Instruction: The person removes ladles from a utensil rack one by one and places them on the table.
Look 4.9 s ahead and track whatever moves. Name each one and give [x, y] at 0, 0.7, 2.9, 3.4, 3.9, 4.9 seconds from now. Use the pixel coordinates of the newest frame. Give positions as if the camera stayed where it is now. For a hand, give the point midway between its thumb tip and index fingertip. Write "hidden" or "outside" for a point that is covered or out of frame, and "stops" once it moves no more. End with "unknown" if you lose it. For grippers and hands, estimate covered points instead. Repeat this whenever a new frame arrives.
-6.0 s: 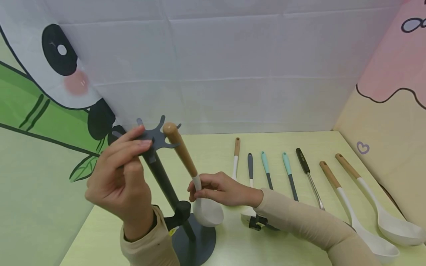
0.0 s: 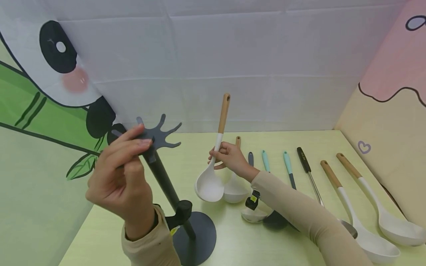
large white ladle with wooden handle: [216, 150] [215, 155] [211, 164] [211, 164] [211, 165] [212, 169]
right hand: [205, 153] [204, 156] [201, 165] [202, 165] [203, 166] [204, 171]

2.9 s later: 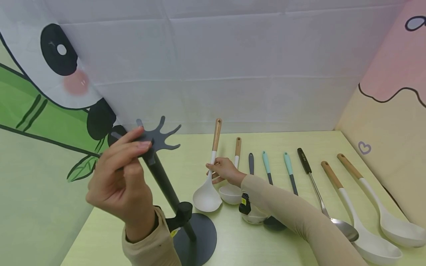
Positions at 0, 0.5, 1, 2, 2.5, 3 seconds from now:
right hand: [202, 166] [202, 166] [203, 167] [205, 172] [206, 174] unknown

